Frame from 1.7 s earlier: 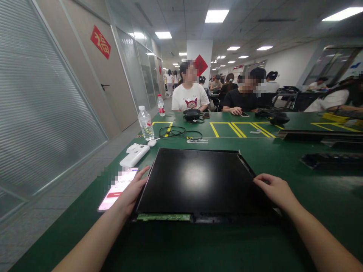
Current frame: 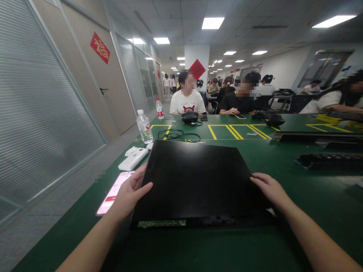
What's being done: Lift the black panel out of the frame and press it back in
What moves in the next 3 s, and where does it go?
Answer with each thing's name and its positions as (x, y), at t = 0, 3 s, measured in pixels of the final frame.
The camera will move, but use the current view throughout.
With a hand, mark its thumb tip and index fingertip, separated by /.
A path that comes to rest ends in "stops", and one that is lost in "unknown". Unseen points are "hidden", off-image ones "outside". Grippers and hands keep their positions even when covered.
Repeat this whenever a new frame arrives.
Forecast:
thin black panel: (199, 176) (274, 161)
left hand: (155, 182)/(153, 163) (158, 180)/(159, 185)
right hand: (251, 177)/(251, 176) (287, 175)/(296, 177)

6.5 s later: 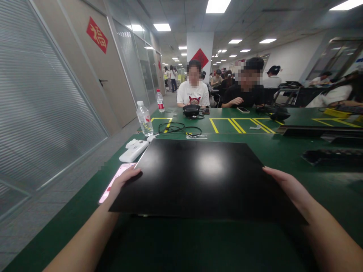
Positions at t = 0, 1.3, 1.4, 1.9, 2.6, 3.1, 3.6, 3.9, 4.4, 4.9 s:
thin black panel: (202, 174) (190, 168) (190, 168) (193, 171) (192, 170) (192, 169) (192, 169) (192, 169) (195, 167) (197, 168)
left hand: (145, 165)/(150, 160) (135, 162)/(139, 152) (136, 163)/(140, 151) (145, 168)/(147, 153) (145, 170)/(143, 159) (146, 165)/(144, 161) (145, 162)/(146, 159) (145, 164)/(146, 159) (147, 165)/(149, 157) (150, 165)/(151, 159)

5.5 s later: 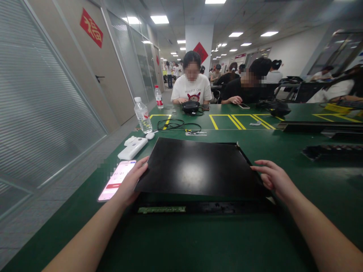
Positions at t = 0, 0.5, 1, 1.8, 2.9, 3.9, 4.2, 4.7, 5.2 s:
right hand: (253, 167)/(255, 163) (250, 172)/(251, 168) (250, 172)/(249, 170) stops

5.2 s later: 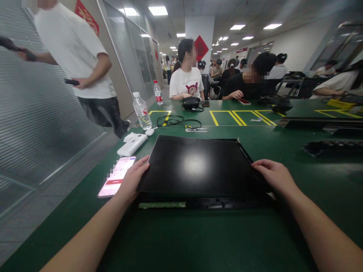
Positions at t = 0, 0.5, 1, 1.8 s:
left hand: (151, 163)/(153, 156) (153, 163)/(154, 157) (152, 165)/(153, 160) (156, 170)/(155, 166)

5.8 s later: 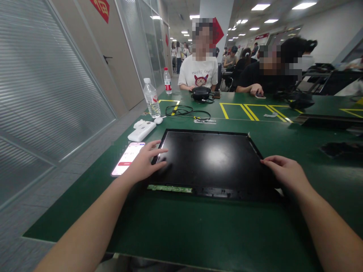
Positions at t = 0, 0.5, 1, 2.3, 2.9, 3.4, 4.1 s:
left hand: (166, 162)/(168, 152) (163, 182)/(174, 167) (165, 181)/(175, 169) (162, 160)/(162, 154) (156, 160)/(162, 155) stops
right hand: (262, 161)/(262, 163) (261, 162)/(258, 160) (259, 165)/(254, 163) (258, 184)/(253, 159) (259, 188)/(250, 162) (260, 188)/(250, 162) (255, 180)/(250, 163)

